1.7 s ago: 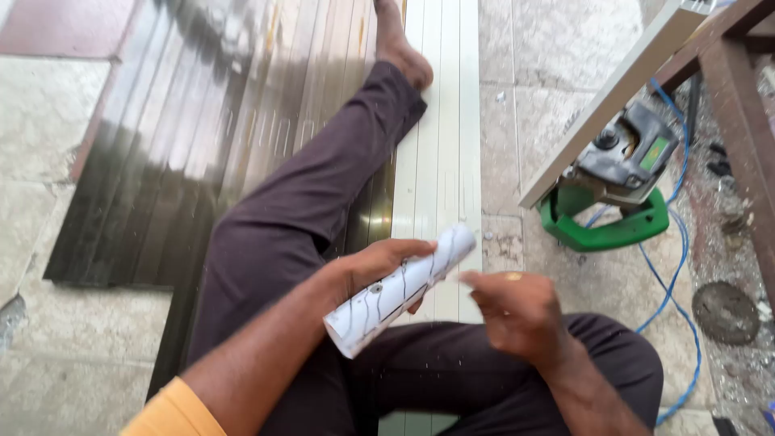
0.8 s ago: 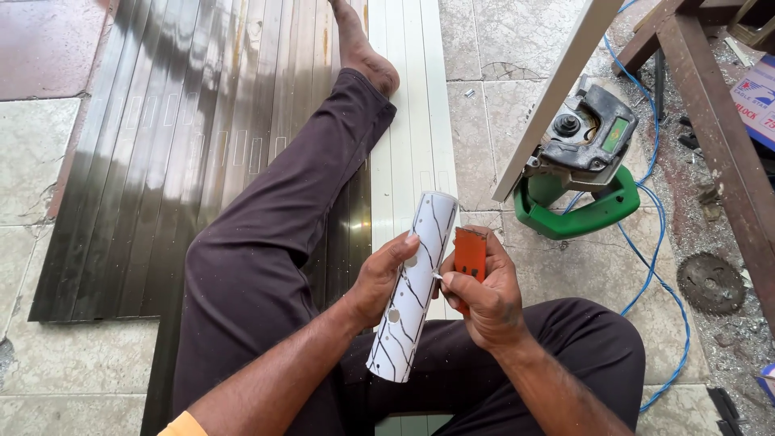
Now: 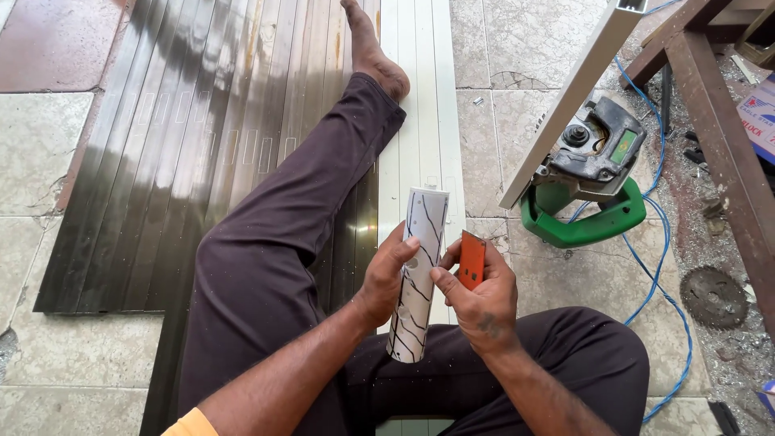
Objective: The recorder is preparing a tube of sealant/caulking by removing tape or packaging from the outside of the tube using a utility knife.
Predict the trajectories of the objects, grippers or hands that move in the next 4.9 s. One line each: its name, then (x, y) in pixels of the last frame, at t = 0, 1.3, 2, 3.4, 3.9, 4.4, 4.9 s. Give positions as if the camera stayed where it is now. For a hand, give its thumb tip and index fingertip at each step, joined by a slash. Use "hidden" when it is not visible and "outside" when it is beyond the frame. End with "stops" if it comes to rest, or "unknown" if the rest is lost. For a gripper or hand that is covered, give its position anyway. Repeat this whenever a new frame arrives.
white sealant tube with black lines: (417, 274) (419, 285) (417, 277) (411, 240) (404, 248) (403, 239) (407, 250)
orange utility knife: (471, 264) (453, 284) (469, 267) (466, 282) (454, 266) (443, 270) (436, 273)
left hand: (413, 241)/(431, 225) (417, 237)/(431, 241) (406, 234)/(430, 234) (430, 263)/(428, 218) (418, 272)/(430, 233) (419, 259)/(429, 242) (410, 229)/(422, 253)
right hand: (435, 269)/(447, 258) (434, 267)/(443, 266) (451, 259)/(444, 263) (457, 260)/(448, 251) (448, 265)/(441, 265) (441, 275)/(439, 273) (433, 281)/(434, 269)

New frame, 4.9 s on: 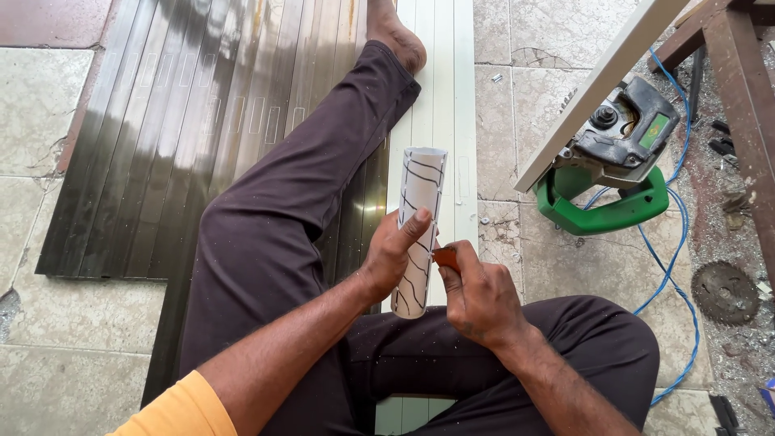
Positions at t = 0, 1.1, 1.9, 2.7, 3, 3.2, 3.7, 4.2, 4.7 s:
white sealant tube with black lines: (418, 233) (403, 281) (428, 236) (413, 233) (412, 245) (412, 249) (408, 263) (397, 279) (413, 253)
orange utility knife: (446, 258) hidden (468, 259) (449, 280) (442, 264) (440, 263) (436, 266) (427, 276) (466, 271)
left hand: (422, 211)/(432, 236) (431, 246)/(428, 278) (404, 229)/(445, 208) (401, 219)/(426, 219) (410, 213)/(430, 229) (416, 212)/(432, 235) (434, 213)/(430, 248) (449, 225)/(439, 262) (421, 215)/(443, 205)
right hand: (442, 265)/(444, 254) (438, 302)/(426, 289) (461, 251)/(448, 239) (436, 262)/(430, 267) (435, 267)/(439, 270) (434, 270)/(441, 274) (430, 277)/(438, 272) (427, 284)/(432, 280) (454, 252)/(445, 254)

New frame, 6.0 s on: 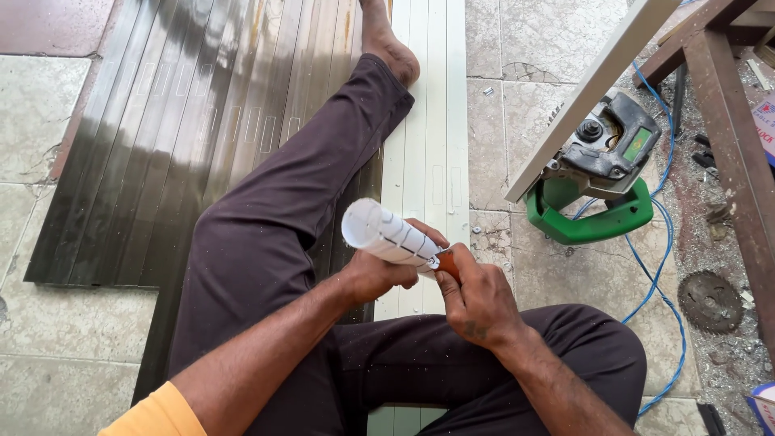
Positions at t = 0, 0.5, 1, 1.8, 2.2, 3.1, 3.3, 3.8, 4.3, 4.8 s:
white sealant tube with black lines: (395, 240) (401, 238) (412, 229) (407, 231) (410, 239) (411, 263) (415, 248) (412, 269) (414, 261) (424, 243)
left hand: (413, 279)/(438, 245) (403, 274)/(428, 253) (418, 236)/(424, 229) (403, 230)/(422, 234) (410, 224)/(426, 247) (418, 238)/(423, 258) (414, 234)/(425, 204) (416, 250)/(433, 240) (414, 237)/(434, 264) (417, 224)/(435, 222)
right hand: (437, 272)/(446, 271) (434, 278)/(441, 269) (440, 265)/(440, 266) (431, 269)/(434, 275) (429, 270)/(432, 265) (429, 279)/(430, 275) (440, 267)/(445, 264) (431, 285)/(436, 280) (462, 268)/(467, 266) (444, 275)/(445, 275)

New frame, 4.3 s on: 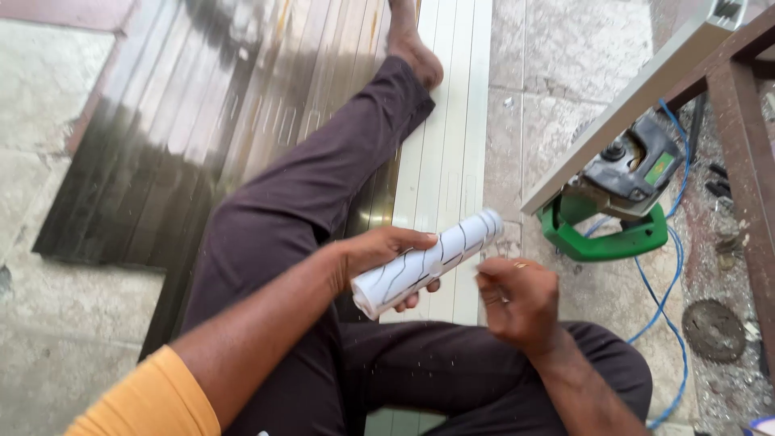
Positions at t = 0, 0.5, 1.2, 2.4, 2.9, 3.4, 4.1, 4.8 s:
white sealant tube with black lines: (427, 262) (439, 245) (432, 258) (427, 236) (435, 238) (423, 244) (421, 261) (407, 298)
orange utility knife: (460, 269) (460, 271) (441, 286) (461, 304) (462, 308) (455, 275) (444, 274) hidden
left hand: (430, 238)/(447, 266) (436, 225)/(451, 224) (441, 225)/(445, 249) (424, 221)/(436, 218) (440, 246)/(446, 218) (419, 220)/(442, 245) (426, 218)/(439, 264) (430, 263)/(424, 286)
right hand: (479, 271)/(483, 270) (458, 277)/(459, 278) (455, 290)/(449, 277) (455, 274)/(439, 271) (452, 277)/(439, 280) (450, 277)/(444, 275) (443, 284)/(444, 271) (445, 311)/(431, 296)

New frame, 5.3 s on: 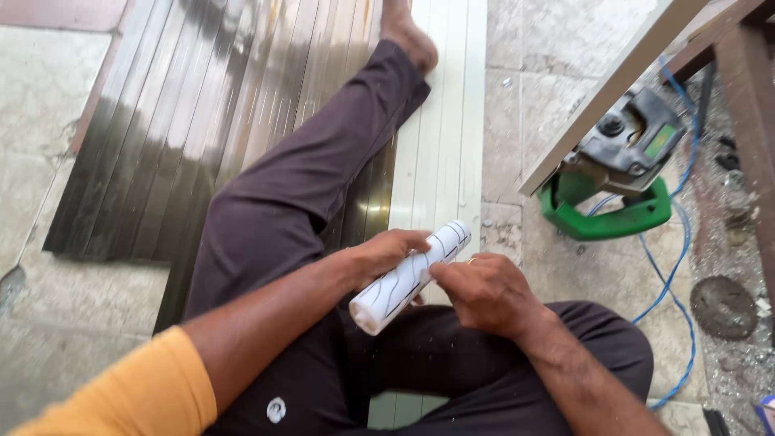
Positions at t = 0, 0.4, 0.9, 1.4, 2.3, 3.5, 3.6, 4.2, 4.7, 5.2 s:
white sealant tube with black lines: (411, 276) (441, 217) (430, 214) (429, 231) (423, 232) (410, 271) (409, 270) (432, 247) (436, 215) (431, 214)
orange utility knife: hidden (480, 245) (467, 252) (456, 233) (451, 232) hidden hidden (456, 264) (528, 251) (506, 256)
left hand: (426, 244)/(441, 244) (437, 205)/(461, 182) (443, 204)/(451, 209) (424, 182)/(446, 210) (425, 186)/(438, 212) (456, 217)/(450, 248) (458, 217)/(457, 253) (432, 182)/(457, 207) (416, 169)/(459, 185) (412, 169)/(447, 161)
right hand: (448, 284)/(435, 271) (470, 238)/(458, 230) (455, 240)/(449, 243) (451, 240)/(452, 240) (449, 242)/(454, 243) (452, 265)/(449, 262) (453, 266)/(444, 259) (443, 268)/(445, 257) (515, 232)/(512, 226) (487, 239)/(485, 230)

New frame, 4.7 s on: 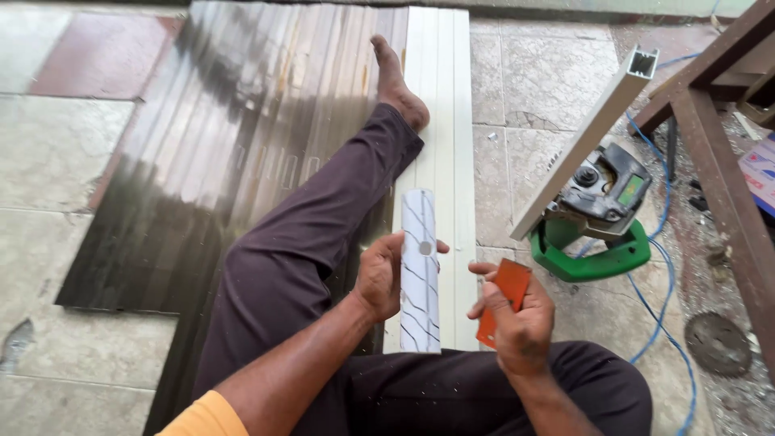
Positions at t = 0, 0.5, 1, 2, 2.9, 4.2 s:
white sealant tube with black lines: (420, 270) (415, 269) (410, 273) (425, 303) (405, 272) (419, 258)
orange utility knife: (504, 300) (486, 307) (468, 313) (463, 310) (451, 320) (452, 328)
left hand: (401, 230)/(439, 243) (397, 230)/(428, 222) (386, 216)/(423, 230) (435, 248)/(445, 246) (378, 211)/(403, 219) (413, 243)/(432, 250)
right hand: (491, 284)/(488, 278) (467, 291)/(465, 284) (455, 293)/(446, 295) (452, 288)/(443, 284) (427, 316)/(437, 305) (439, 299)/(434, 305)

